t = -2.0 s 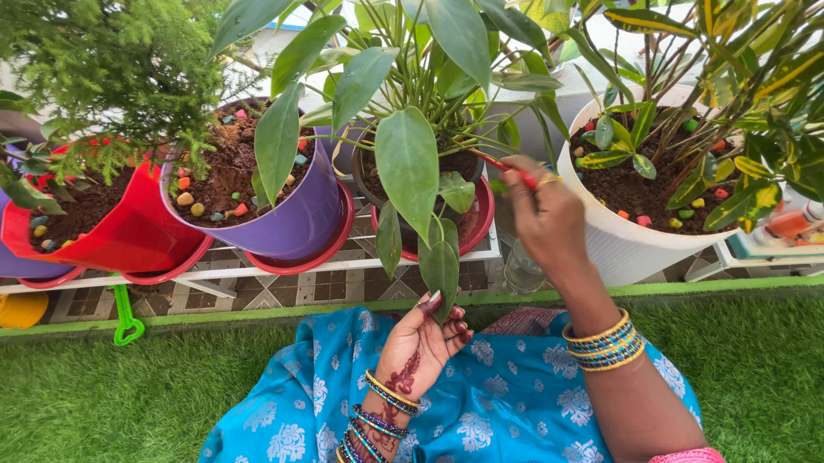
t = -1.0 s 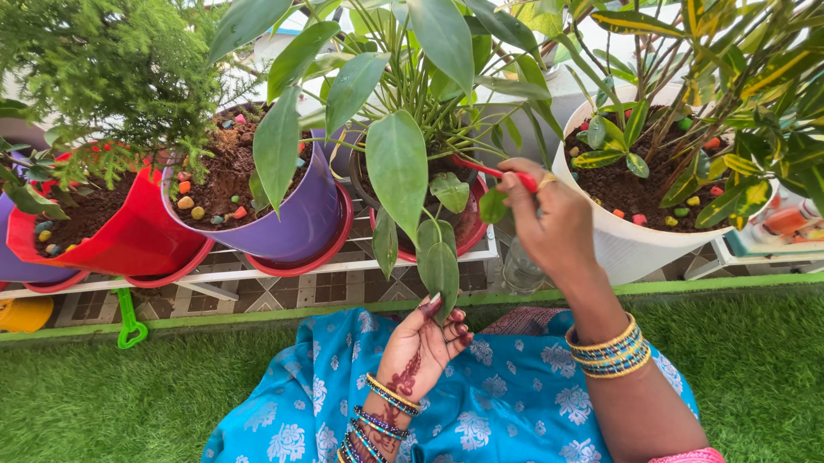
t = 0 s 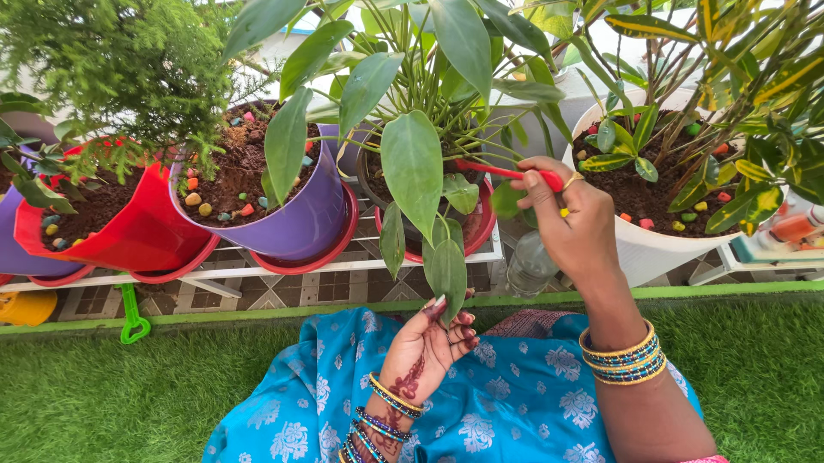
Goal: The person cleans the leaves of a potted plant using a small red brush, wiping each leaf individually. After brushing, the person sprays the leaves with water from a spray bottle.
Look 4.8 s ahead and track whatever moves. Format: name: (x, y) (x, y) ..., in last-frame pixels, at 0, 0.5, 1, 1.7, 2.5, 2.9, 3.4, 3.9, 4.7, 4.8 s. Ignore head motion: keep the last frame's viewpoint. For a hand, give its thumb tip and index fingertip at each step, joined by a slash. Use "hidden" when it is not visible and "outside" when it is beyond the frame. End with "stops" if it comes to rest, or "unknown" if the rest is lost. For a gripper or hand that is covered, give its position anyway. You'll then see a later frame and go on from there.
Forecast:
small red garden tool: (502, 172) (500, 185) (488, 193) (493, 207) (467, 232) (452, 231) (460, 224) stops
left hand: (436, 303)/(466, 295) (439, 307)/(471, 294) (394, 297)/(422, 288) (364, 281)/(396, 269) (359, 273)/(385, 272) (360, 277)/(383, 270) (360, 276)/(382, 270) (362, 277)/(381, 266) (372, 231)/(382, 223) (363, 222)/(374, 214)
right hand: (528, 179)/(521, 167) (522, 189)/(515, 177) (502, 201)/(495, 188) (499, 215)/(495, 200) (475, 246)/(466, 226) (457, 244)/(442, 217) (465, 233)/(457, 217) (474, 230)/(468, 215) (464, 230)/(455, 211) (466, 228)/(456, 211)

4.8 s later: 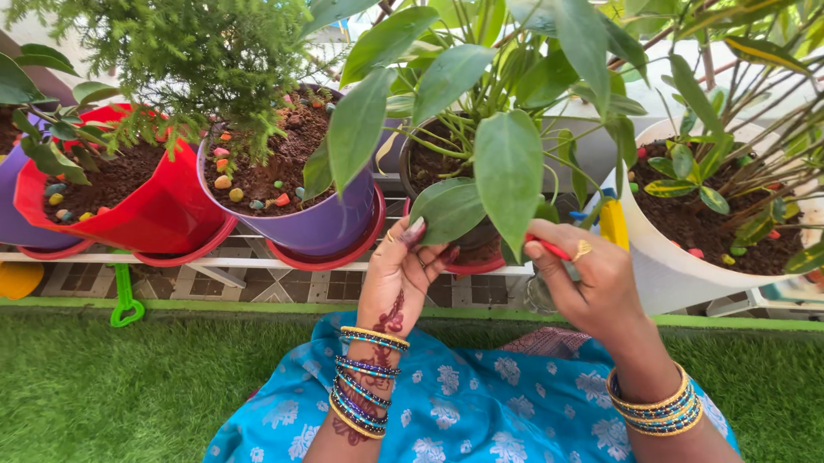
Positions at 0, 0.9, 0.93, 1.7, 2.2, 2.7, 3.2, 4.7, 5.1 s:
small red garden tool: (533, 240) (485, 224) (486, 222) (495, 227) (547, 235) (546, 230) (479, 178) (447, 161) (430, 159)
left hand: (412, 228)/(424, 221) (384, 218)/(401, 202) (384, 220)/(401, 203) (384, 234)/(402, 217) (389, 249)/(400, 240) (413, 277)/(421, 267) (425, 288)/(432, 278) (427, 291)/(438, 283) (430, 292)/(439, 283)
right hand: (532, 248)/(524, 229) (514, 243)/(506, 223) (515, 242)/(508, 222) (524, 253)/(520, 235) (573, 254)/(571, 231) (578, 253)/(577, 225) (483, 193)/(484, 179) (441, 164)/(444, 151) (445, 164)/(448, 158)

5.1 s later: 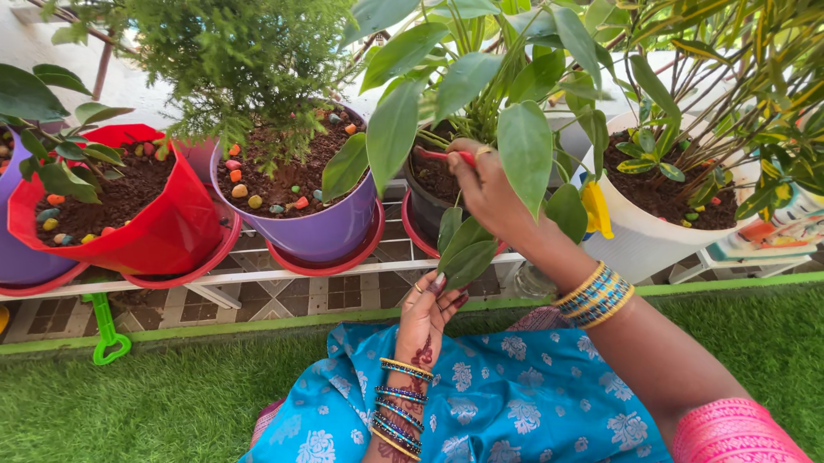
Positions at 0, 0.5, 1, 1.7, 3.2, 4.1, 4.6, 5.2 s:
small red garden tool: (438, 156) (456, 165) (459, 178) (471, 172) (465, 178) (461, 173) (448, 151) (444, 159)
right hand: (453, 158)/(452, 153) (472, 154)/(473, 151) (472, 172)/(481, 168) (493, 169)/(492, 160) (479, 172)/(479, 165) (473, 166)/(476, 158) (456, 156)/(456, 152) (458, 155)/(457, 151)

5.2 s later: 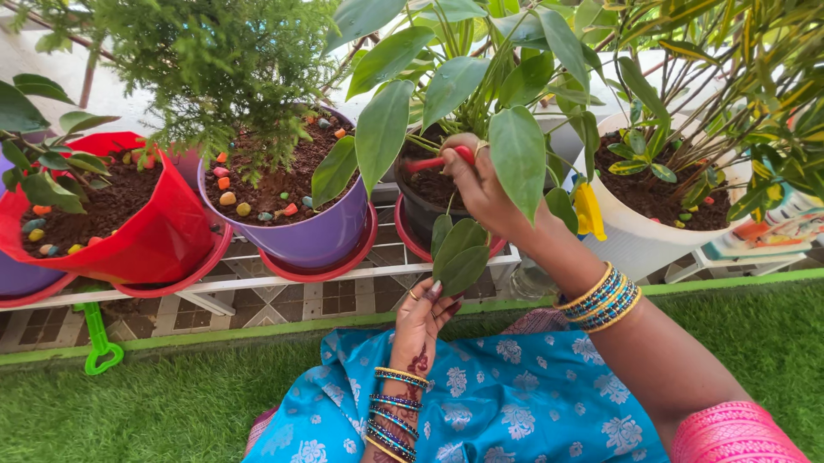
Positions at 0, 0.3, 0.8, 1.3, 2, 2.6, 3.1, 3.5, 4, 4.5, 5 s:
small red garden tool: (433, 162) (435, 172) (441, 175) (430, 204) (437, 214) stops
clear spray bottle with yellow and blue head: (530, 279) (530, 279) (530, 279) (530, 279) (530, 279) (543, 267) (583, 300) (656, 384) (660, 415) (604, 352) (532, 330)
left hand: (433, 289)/(440, 282) (433, 288)/(446, 279) (433, 289)/(446, 281) (432, 293)/(445, 284) (442, 300)/(464, 289) (471, 310)/(495, 301) (533, 349)/(503, 301) outside/(609, 358) outside/(613, 372) (452, 242)/(426, 206) (481, 144)/(447, 110)
right hand: (446, 159)/(444, 154) (442, 166)/(443, 161) (441, 169)/(445, 172) (420, 208)/(424, 191) (613, 251)/(616, 235) (546, 249)/(560, 238) (594, 283)/(618, 271) (678, 365)/(698, 340) (666, 414)/(681, 309) (598, 315)/(635, 227) (521, 300)/(531, 250)

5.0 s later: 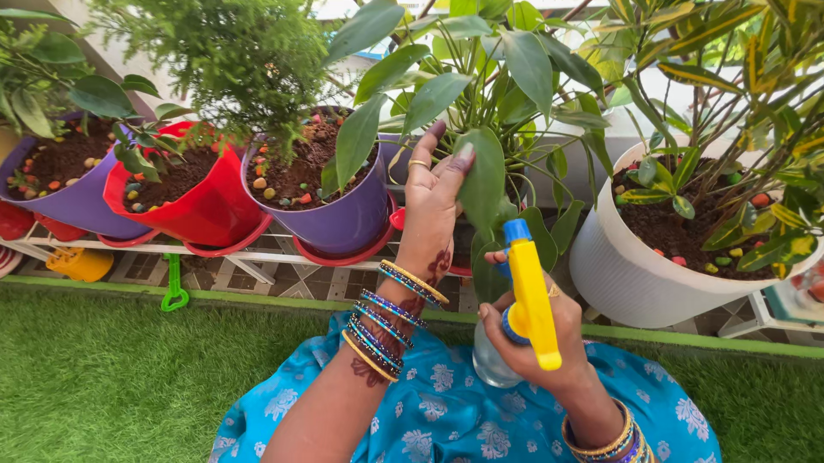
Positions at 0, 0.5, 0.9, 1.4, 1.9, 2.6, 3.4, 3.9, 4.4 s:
clear spray bottle with yellow and blue head: (502, 345) (508, 351) (513, 362) (529, 338) (538, 339) (532, 341) (549, 338) (552, 342) (557, 335)
left hand: (463, 157)/(446, 123) (474, 172)/(474, 137) (469, 158)/(468, 127) (464, 129)/(463, 115) (452, 123)/(442, 106) (361, 130)/(385, 139) outside outside/(539, 26) (547, 21)/(546, 47)
right hand: (485, 310)/(498, 264) (487, 302)/(499, 255) (489, 304)/(503, 258) (516, 282)/(540, 244) (516, 280)/(537, 240) (506, 289)/(525, 246) (516, 292)/(541, 238) (518, 285)/(544, 238) (524, 286)/(545, 247)

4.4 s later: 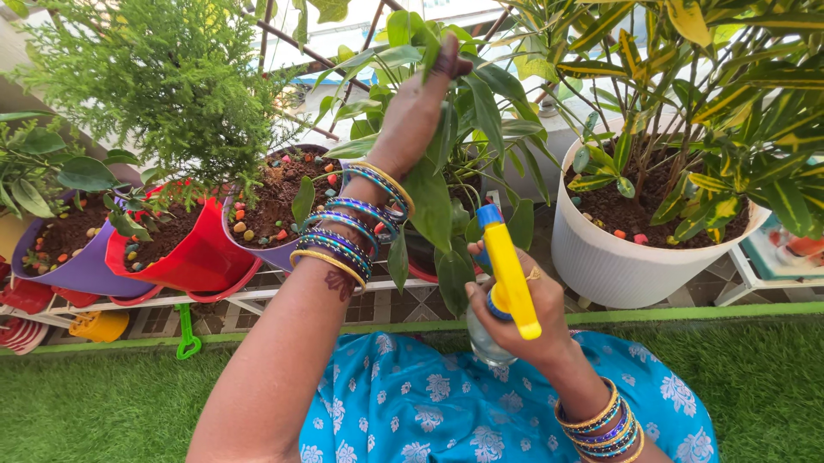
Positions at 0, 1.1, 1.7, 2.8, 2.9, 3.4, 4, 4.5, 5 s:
clear spray bottle with yellow and blue head: (494, 329) (492, 328) (496, 332) (511, 326) (510, 325) (519, 322) (515, 324) (514, 308) (527, 301)
left hand: (443, 50)/(464, 67) (441, 66)/(431, 47) (324, 75)/(344, 71) (417, 20)/(463, 39) (419, 24)/(449, 31) (421, 23)/(451, 28) (400, 35)/(420, 40) (345, 53)/(384, 62) (419, 20)/(446, 27)
right hand: (471, 288)/(481, 249) (471, 281)/(487, 242) (476, 284)/(489, 238) (493, 276)/(512, 239) (490, 278)/(513, 238) (497, 266)/(522, 231) (488, 270)/(510, 228) (492, 264)/(515, 221) (503, 257)/(530, 217)

